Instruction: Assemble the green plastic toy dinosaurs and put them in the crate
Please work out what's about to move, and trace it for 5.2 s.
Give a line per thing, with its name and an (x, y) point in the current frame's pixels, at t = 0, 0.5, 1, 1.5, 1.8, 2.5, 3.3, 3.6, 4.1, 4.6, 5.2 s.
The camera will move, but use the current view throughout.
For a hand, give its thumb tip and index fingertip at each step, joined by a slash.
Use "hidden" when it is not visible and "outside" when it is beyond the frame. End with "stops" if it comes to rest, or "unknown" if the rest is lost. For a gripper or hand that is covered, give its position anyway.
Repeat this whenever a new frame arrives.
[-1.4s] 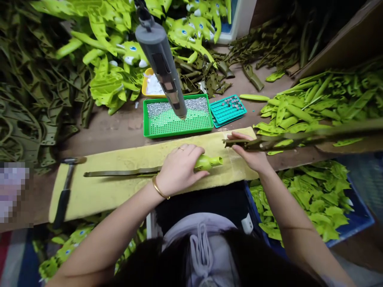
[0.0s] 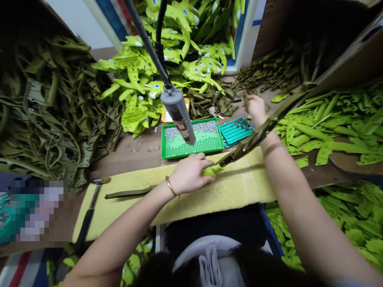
green dinosaur-head toy body: (208, 171) (210, 168) (207, 170) (207, 172) (206, 184) (207, 189) (197, 172) (197, 175) (194, 177) (194, 179) (192, 180)
long olive plastic bow limb: (262, 133) (254, 125) (248, 127) (260, 128) (272, 154) (259, 143) (256, 137) (256, 138) (253, 138) (256, 142) (256, 143)
short olive handle cover: (247, 102) (269, 144) (234, 161) (227, 162) (232, 179) (227, 170) hidden hidden hidden hidden hidden
curved green shell half: (302, 163) (302, 163) (302, 163) (302, 163) (302, 163) (302, 163) (251, 160) (250, 150) (247, 151) (249, 155) (248, 157)
left hand: (213, 178)/(213, 164) (216, 171)/(215, 158) (216, 171)/(214, 156) (215, 178)/(216, 164) (224, 198)/(216, 175) (227, 182)/(226, 168) (238, 161)/(233, 159) (237, 165)/(233, 147) (234, 165)/(235, 147) (236, 167)/(237, 150) (236, 167)/(238, 150)
right hand: (249, 100)/(244, 101) (257, 144)/(261, 137) (228, 166)/(233, 157) (219, 172)/(230, 156) (212, 186)/(216, 177) (263, 165)/(253, 163) (265, 145)/(254, 144) (258, 144)/(252, 140) (257, 142)/(249, 136) (260, 146)/(251, 143) (259, 148)/(249, 144)

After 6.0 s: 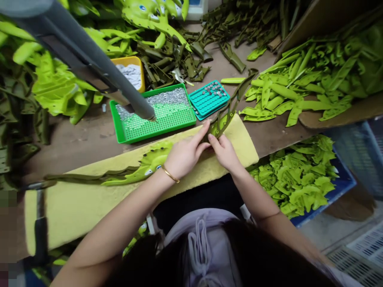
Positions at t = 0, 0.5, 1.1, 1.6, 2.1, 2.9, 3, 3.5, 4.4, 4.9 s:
green dinosaur-head toy body: (157, 160) (166, 154) (153, 164) (147, 164) (143, 165) (163, 170) (165, 172) (168, 174) (166, 173) (143, 167)
long olive plastic bow limb: (230, 107) (234, 105) (219, 124) (212, 129) (215, 121) (219, 113) (221, 113) (227, 117) (222, 113) (212, 122)
short olive handle cover: hidden (208, 139) (193, 151) (180, 161) (179, 161) hidden hidden hidden (188, 159) hidden
curved green shell half: (222, 124) (231, 120) (213, 134) (205, 140) hidden hidden hidden hidden hidden hidden
curved green shell half: (295, 112) (295, 112) (270, 122) (235, 128) (198, 150) (213, 135) (214, 137) (214, 144) (212, 136) (200, 143)
left hand: (207, 144)/(207, 121) (213, 145)/(210, 130) (202, 152)/(199, 149) (198, 152)/(197, 151) (200, 142)/(196, 148) (206, 156)/(199, 144) (207, 158)/(200, 145) (212, 158)/(203, 145) (204, 148)/(194, 151) (195, 154)/(190, 148)
right hand: (210, 133)/(208, 131) (220, 133)/(217, 130) (272, 124)/(273, 110) (237, 127)/(226, 124) (202, 154)/(195, 142) (203, 143)/(204, 137) (205, 146)/(205, 139) (224, 133)/(224, 142) (202, 149)/(203, 157) (190, 151)/(197, 159)

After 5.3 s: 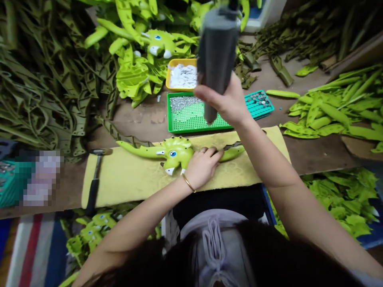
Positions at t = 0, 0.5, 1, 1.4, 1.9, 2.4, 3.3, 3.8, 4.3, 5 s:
long olive plastic bow limb: (235, 144) (223, 134) (229, 134) (238, 130) (231, 134) (218, 135) (220, 136) (216, 136) hidden hidden
curved green shell half: (232, 153) (223, 142) (226, 143) (227, 143) (225, 144) (217, 142) (215, 146) (216, 143) (217, 143) (215, 146)
gray electric screwdriver: (215, 62) (241, 76) (266, 68) (297, 128) (277, 123) (244, 77) (249, 138) (233, 70) (235, 69) (236, 115)
left hand: (218, 161)/(223, 151) (214, 154)/(216, 147) (210, 156)/(215, 148) (210, 155)/(216, 149) (210, 155)/(216, 148) (203, 152)/(209, 146) stops
right hand: (196, 85)/(196, 68) (218, 81)/(217, 81) (242, 77)/(240, 70) (266, 134)/(267, 118) (250, 124)/(254, 110) (217, 82)/(215, 76) (220, 145)/(225, 125) (213, 74)/(219, 73) (214, 78)/(218, 69) (212, 126)/(217, 106)

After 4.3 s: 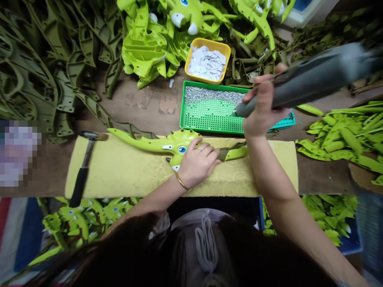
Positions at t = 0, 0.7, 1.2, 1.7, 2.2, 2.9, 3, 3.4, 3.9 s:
green dinosaur-head toy body: (181, 147) (183, 147) (186, 149) (190, 143) (190, 146) (194, 149) (193, 148) (203, 150) (203, 149)
long olive plastic bow limb: hidden hidden (236, 146) hidden hidden (269, 145) (268, 145) hidden hidden
short olive handle cover: (223, 154) (223, 154) (215, 154) (220, 151) (214, 154) (223, 157) (222, 156) (232, 154) hidden
curved green shell half: (237, 153) (234, 156) (235, 153) (236, 154) (236, 156) (237, 161) (236, 159) (244, 156) hidden
gray electric screwdriver: (300, 80) (291, 140) (280, 79) (286, 122) (264, 148) (272, 77) (273, 75) (295, 102) hidden
left hand: (219, 159)/(219, 152) (220, 158)/(220, 152) (180, 175)/(172, 171) (196, 159)/(197, 157) (201, 161)/(199, 156) (188, 162)/(179, 154) (189, 161)/(181, 154) (198, 162)/(190, 157) (200, 162)/(192, 157)
right hand: (268, 84)/(273, 72) (251, 143)/(264, 121) (253, 84)/(254, 77) (293, 118)/(284, 90) (220, 163)/(225, 132) (245, 76)/(247, 80) (244, 79)/(244, 82) (275, 99)/(278, 75) unknown

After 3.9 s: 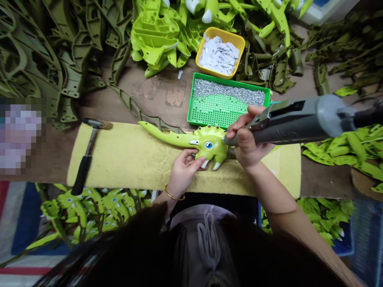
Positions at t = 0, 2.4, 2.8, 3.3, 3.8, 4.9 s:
green dinosaur-head toy body: (211, 145) (199, 152) (209, 149) (210, 149) (192, 160) (196, 162)
long olive plastic bow limb: hidden hidden (266, 145) (260, 155) (252, 170) (253, 159)
curved green shell half: hidden hidden (264, 152) (255, 163) (244, 176) (249, 171)
gray electric screwdriver: hidden (267, 167) (283, 72) (283, 100) (262, 128) (245, 63)
left hand: (206, 158)/(198, 153) (211, 168)/(199, 153) (213, 168)/(204, 156) (211, 167)/(205, 151) (192, 150)/(179, 145) (182, 140)/(174, 138)

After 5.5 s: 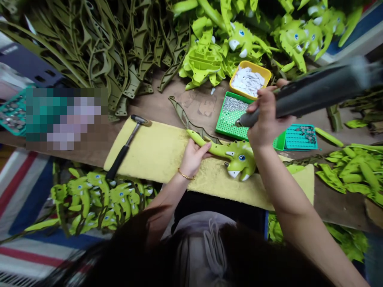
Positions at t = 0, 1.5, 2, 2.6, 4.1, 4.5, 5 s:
green dinosaur-head toy body: (242, 158) (241, 159) (224, 159) (237, 162) (136, 203) hidden (57, 272)
long olive plastic bow limb: (297, 162) (289, 162) (265, 172) (279, 171) hidden hidden hidden
short olive handle cover: hidden hidden hidden hidden (169, 104) (207, 107) (125, 135)
curved green shell half: (295, 169) (287, 167) (262, 178) (279, 179) hidden hidden hidden
gray electric screwdriver: (305, 92) (284, 91) (252, 98) (266, 98) (350, 119) stops
left hand: (213, 143)/(202, 141) (208, 136)/(200, 135) (209, 137)/(201, 137) (202, 139)/(193, 133) (158, 175)/(157, 167) (189, 180)/(183, 172) (128, 210)/(134, 194)
right hand: (259, 99)/(269, 86) (260, 92)/(269, 85) (200, 113)/(207, 86) (226, 109)/(228, 88) (372, 184)/(375, 177) (208, 178)/(206, 171) (126, 200)/(144, 173)

